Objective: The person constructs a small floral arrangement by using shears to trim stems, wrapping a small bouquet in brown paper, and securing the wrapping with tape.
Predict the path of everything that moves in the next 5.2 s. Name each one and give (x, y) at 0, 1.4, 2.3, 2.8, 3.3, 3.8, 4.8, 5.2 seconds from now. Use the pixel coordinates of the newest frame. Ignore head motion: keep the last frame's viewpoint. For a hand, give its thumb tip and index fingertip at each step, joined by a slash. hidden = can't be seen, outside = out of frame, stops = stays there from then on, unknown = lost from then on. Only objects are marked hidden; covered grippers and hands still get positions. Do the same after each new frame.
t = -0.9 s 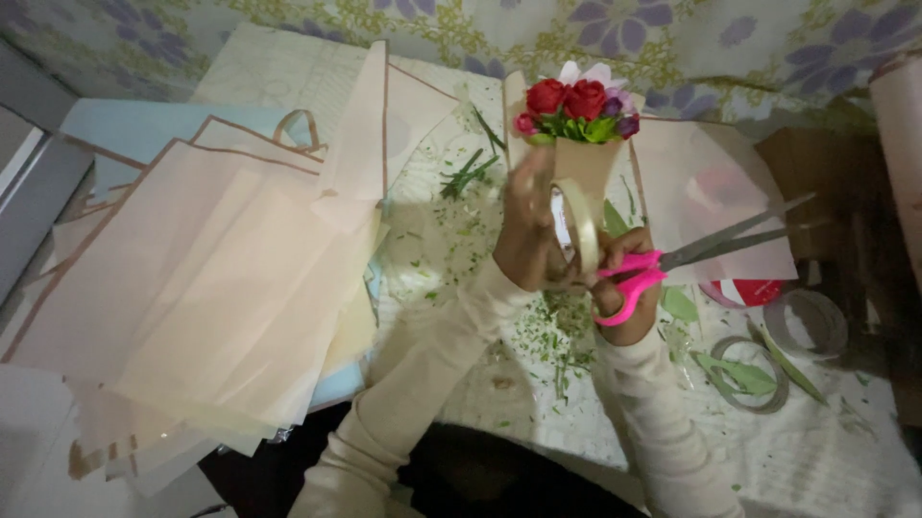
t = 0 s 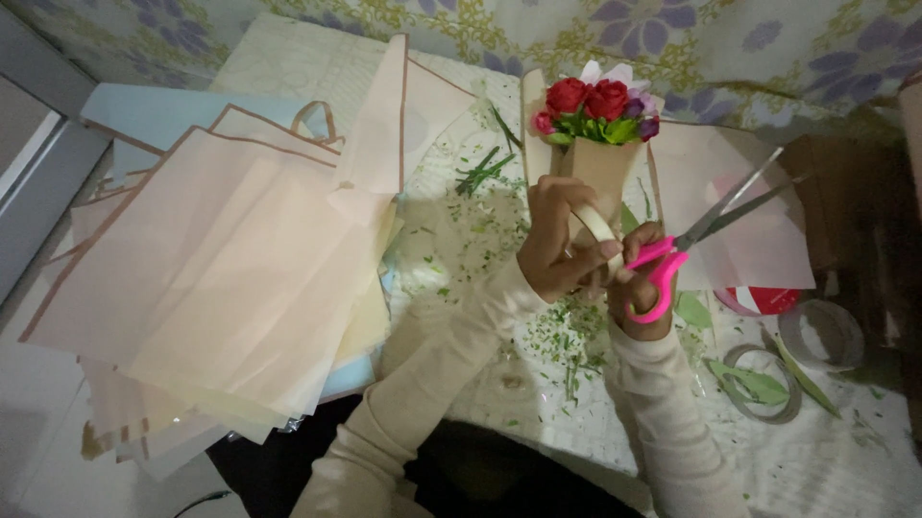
roll of clear tape: (594, 240) (596, 241) (579, 230) (579, 226) (583, 228) (587, 222) (597, 226) (601, 243)
pink-handled scissors: (684, 242) (686, 240) (671, 254) (665, 243) (669, 224) (692, 232) (704, 233) (696, 227)
left hand: (617, 248)/(595, 213) (609, 244)/(609, 235) (563, 188)/(569, 179) (580, 205)/(566, 181) (603, 226)/(573, 179) (599, 217)/(576, 181) (618, 236)/(601, 195) (624, 270)/(615, 230)
right hand: (613, 260)/(630, 258) (610, 269)/(628, 257) (591, 272)/(612, 252) (593, 265)/(608, 244) (609, 259)/(614, 239) (614, 264)/(629, 247) (618, 256)/(638, 244) (629, 257)/(640, 240)

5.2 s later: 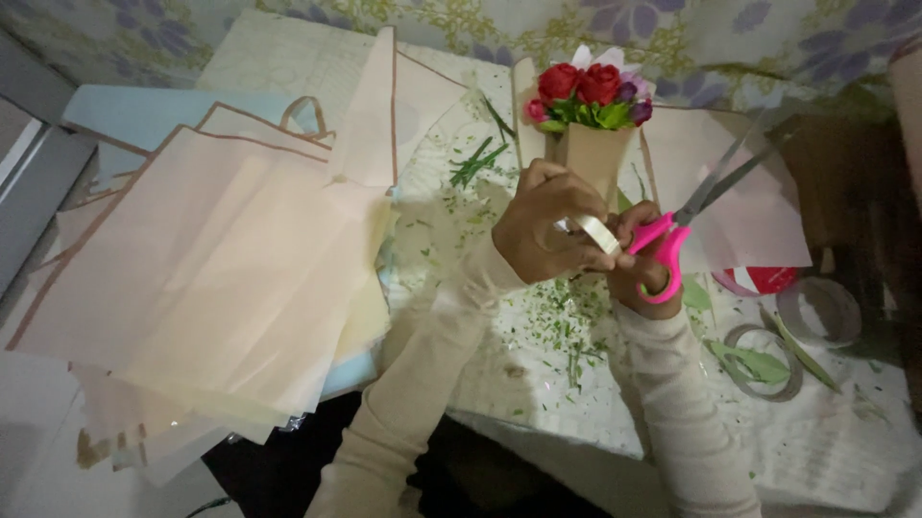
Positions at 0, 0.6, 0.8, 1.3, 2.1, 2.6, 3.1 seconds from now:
pink-handled scissors: (684, 216) (676, 216) (675, 218) (680, 218) (684, 227) (694, 233) (708, 242)
left hand: (614, 262)/(604, 222) (621, 271)/(624, 242) (625, 273)/(626, 242) (621, 270)/(621, 244) (617, 264)/(613, 245) (621, 263)/(614, 242) (623, 273)/(619, 239)

